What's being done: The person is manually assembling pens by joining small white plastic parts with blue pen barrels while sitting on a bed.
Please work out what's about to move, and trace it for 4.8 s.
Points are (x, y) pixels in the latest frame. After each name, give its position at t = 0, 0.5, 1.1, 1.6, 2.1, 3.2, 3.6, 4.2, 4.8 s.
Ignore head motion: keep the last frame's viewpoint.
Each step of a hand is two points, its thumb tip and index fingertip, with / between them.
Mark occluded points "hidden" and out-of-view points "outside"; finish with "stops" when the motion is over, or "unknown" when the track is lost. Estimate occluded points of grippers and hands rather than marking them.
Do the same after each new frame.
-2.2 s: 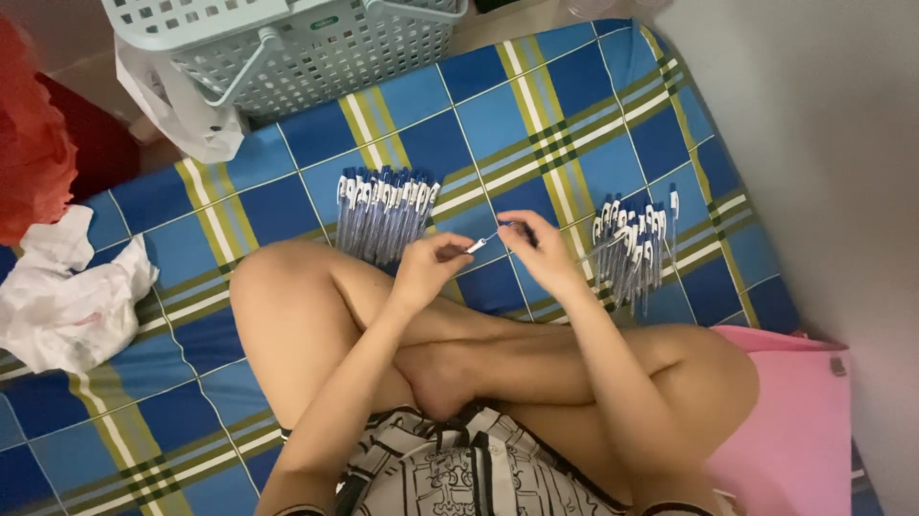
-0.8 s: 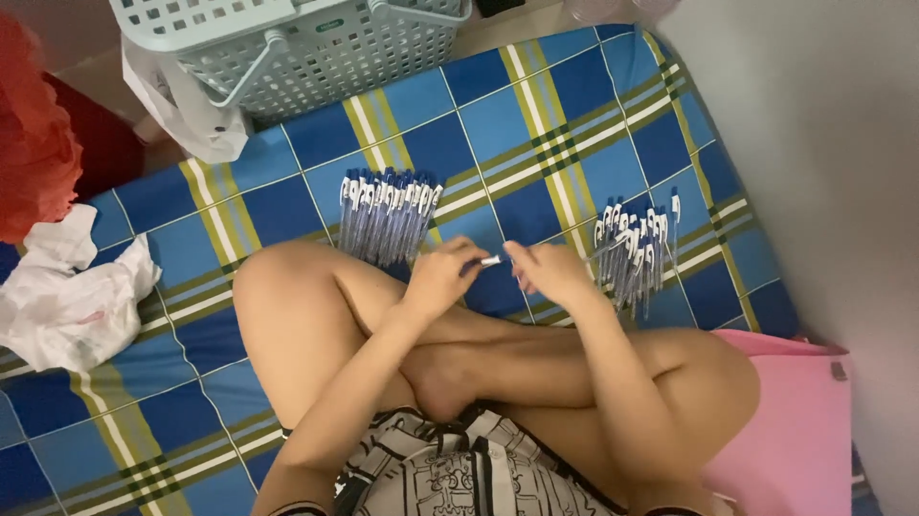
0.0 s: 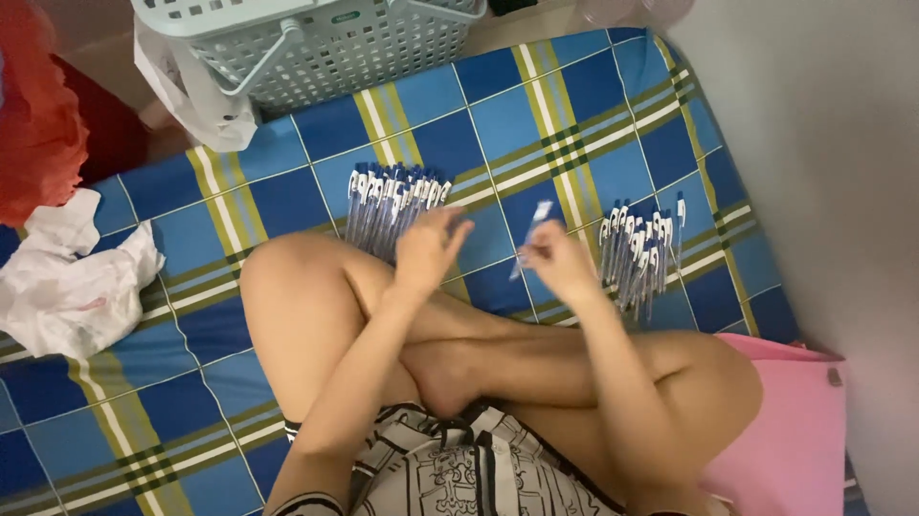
clear pen with white clip: (531, 236) (490, 243) (493, 252) (498, 243) (457, 231) (474, 245) (485, 254) (489, 256) (368, 185)
left hand: (470, 224)/(464, 211) (496, 253)/(490, 245) (496, 259)/(494, 251) (485, 232)/(489, 235) (451, 241)/(461, 225) (470, 251)/(473, 241) (483, 264)/(484, 252) (483, 265)/(486, 253) (379, 190)/(375, 183)
right hand: (522, 253)/(530, 245) (502, 242)/(502, 228) (560, 209)/(552, 213) (510, 229)/(489, 243) (546, 215)/(543, 214) (549, 210)/(543, 221) (534, 225)/(518, 213) (515, 241)/(508, 245) (593, 251)/(614, 241)

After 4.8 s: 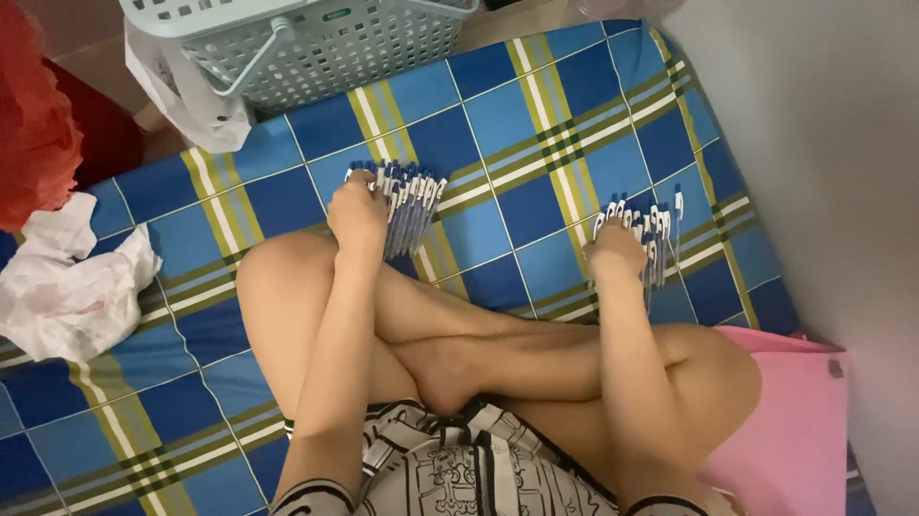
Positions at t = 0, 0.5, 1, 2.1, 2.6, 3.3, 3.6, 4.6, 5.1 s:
clear pen with white clip: hidden (512, 244) (493, 242) (490, 236) (443, 213) (473, 239) (477, 245) (489, 250) (436, 202)
thin blue ink refill: hidden hidden hidden hidden (520, 197) (521, 224) (507, 235) hidden hidden
left hand: (375, 188)/(370, 181) (483, 239)/(469, 223) (486, 250)/(495, 241) (464, 229)/(475, 236) (439, 228)/(444, 211) (469, 247)/(474, 233) (470, 251)/(479, 239) (486, 261)/(488, 248) (432, 215)/(437, 204)
right hand: (590, 246)/(612, 235) (510, 258)/(507, 231) (509, 225)/(509, 230) (505, 221)/(494, 241) (536, 215)/(533, 207) (549, 198)/(536, 211) (518, 219)/(512, 226) (513, 234)/(501, 227) (571, 212)/(575, 219)

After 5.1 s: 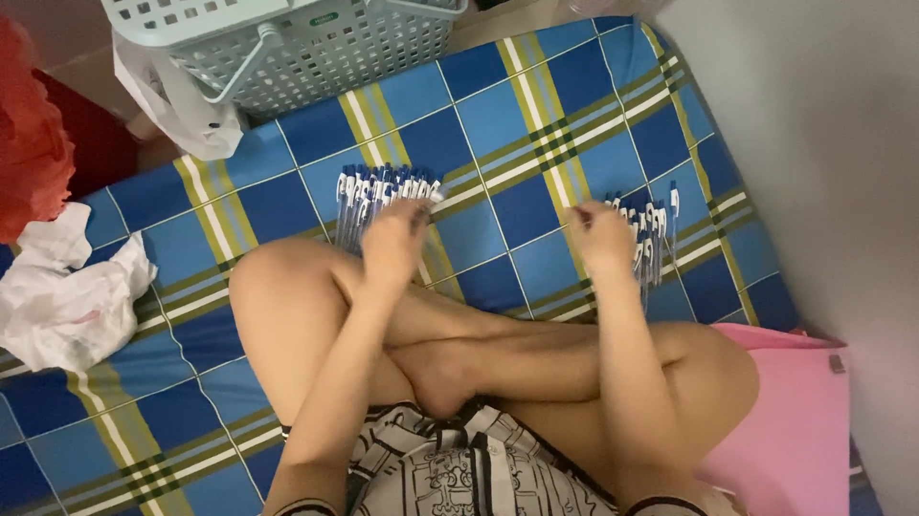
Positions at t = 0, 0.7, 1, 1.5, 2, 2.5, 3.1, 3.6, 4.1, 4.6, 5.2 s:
clear pen with white clip: hidden hidden (551, 234) (495, 238) (496, 239) (496, 231) (474, 213) (445, 226) (452, 228) (462, 228) (464, 230)
left hand: (424, 216)/(430, 205) (377, 206)/(362, 193) (470, 238)/(467, 222) (491, 257)/(500, 234) (494, 245)/(503, 236) (480, 232)/(489, 230) (457, 218)/(465, 212) (449, 236)/(452, 218) (454, 234)/(457, 221) (457, 236)/(461, 225) (465, 236)/(466, 226)
right hand: (565, 210)/(570, 218) (596, 230)/(617, 220) (540, 235)/(551, 221) (517, 213)/(517, 215) (534, 202)/(532, 203) (520, 206)/(507, 221) (530, 213)/(525, 207) (552, 194)/(544, 198) (556, 187)/(547, 200) (562, 200)/(551, 210) (565, 203)/(554, 213)

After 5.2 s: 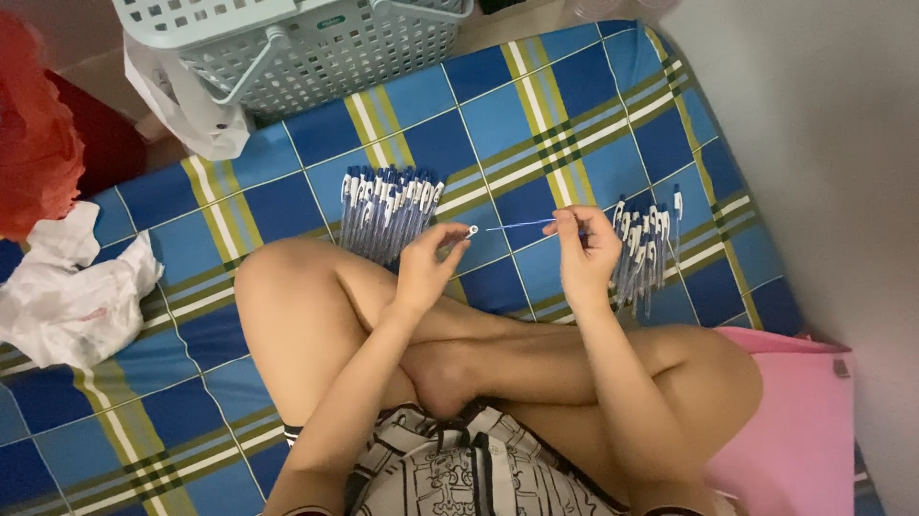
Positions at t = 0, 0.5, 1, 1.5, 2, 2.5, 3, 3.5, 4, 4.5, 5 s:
clear pen with white clip: (465, 234) (471, 240) (484, 247) (485, 250) (475, 239) hidden hidden hidden hidden hidden hidden
clear pen with white clip: hidden hidden hidden hidden hidden hidden (545, 244) (496, 242) (486, 237) (494, 237) (446, 229)
left hand: (467, 240)/(468, 229) (467, 248)/(473, 236) (477, 255)/(483, 243) (482, 259)/(487, 248) (468, 247)/(473, 241) (413, 215)/(400, 198) (474, 236)/(466, 221) (492, 255)/(503, 232) (489, 243)/(493, 229) (478, 225)/(484, 230) (446, 238)/(451, 226)
right hand: (566, 207)/(555, 217) (536, 221)/(533, 225) (528, 222)/(512, 221) (509, 230)/(492, 227) (522, 223)/(531, 254) (616, 233)/(624, 237) (551, 232)/(551, 212) (512, 220)/(512, 222) (554, 208)/(534, 200) (504, 228)/(493, 236) (537, 210)/(536, 211)

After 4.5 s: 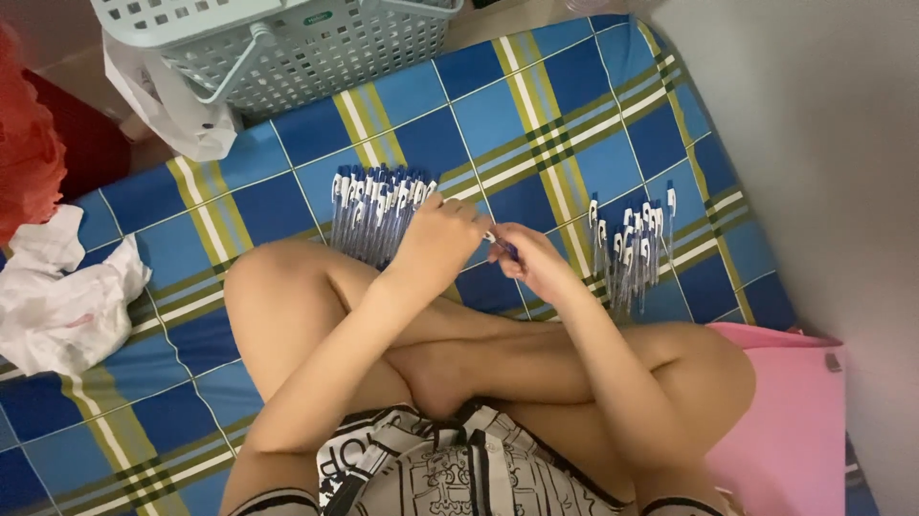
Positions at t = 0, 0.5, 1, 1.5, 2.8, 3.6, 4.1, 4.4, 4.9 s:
clear pen with white clip: (487, 236) (438, 229) (449, 236) (463, 245) (476, 258) hidden hidden hidden hidden
clear pen with white clip: hidden hidden hidden hidden hidden (558, 230) (483, 243) (483, 242) (487, 234)
left hand: (470, 225)/(476, 229) (438, 239)/(442, 226) (451, 243)/(452, 224) (464, 256)/(465, 241) (472, 265)/(479, 255) (438, 219)/(429, 203) (478, 260)/(488, 239) (482, 251)/(489, 238) (479, 242)/(482, 232)
right hand: (497, 227)/(485, 235) (530, 208)/(529, 209) (533, 201)/(530, 215) (531, 201)/(530, 214) (489, 250)/(494, 262) (548, 222)/(561, 206) (500, 218)/(500, 217) (519, 207)/(513, 204) (528, 210)/(516, 213)

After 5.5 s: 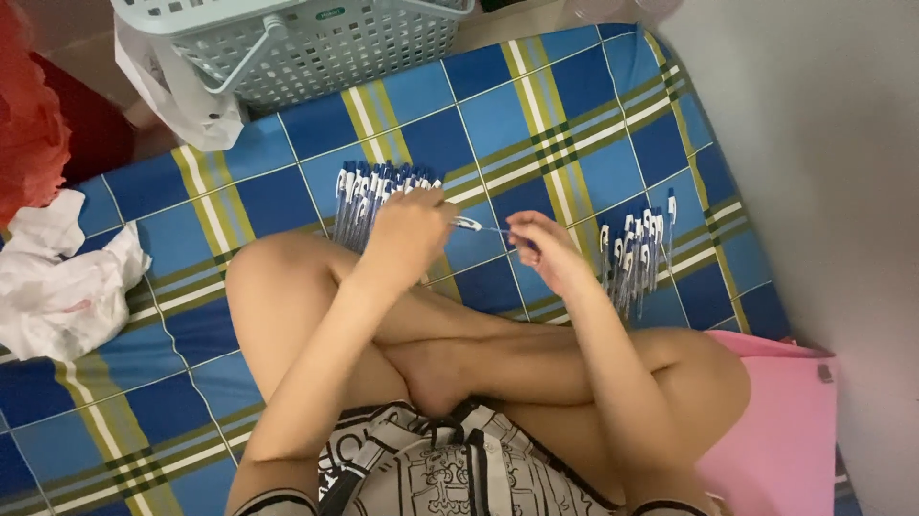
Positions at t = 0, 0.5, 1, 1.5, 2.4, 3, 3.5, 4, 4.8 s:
clear pen with white clip: (459, 222) (445, 248) (468, 247) (473, 249) (485, 277) (482, 263) hidden hidden hidden
thin blue ink refill: (497, 231) (524, 217) (525, 216) (510, 227) hidden hidden hidden hidden hidden
left hand: (443, 222)/(441, 222) (448, 240)/(452, 218) (474, 258)/(474, 241) (474, 263)/(477, 244) (493, 281)/(495, 263) (481, 272)/(486, 261) (381, 211)/(377, 196) (480, 249)/(476, 227) (483, 254)/(485, 238)
right hand: (513, 226)/(508, 220) (543, 197)/(534, 209) (536, 197)/(532, 210) (515, 212)/(516, 228) (503, 224)/(495, 225) (499, 252)/(512, 264) (596, 229)/(619, 222) (518, 224)/(509, 213) (547, 205)/(535, 204)

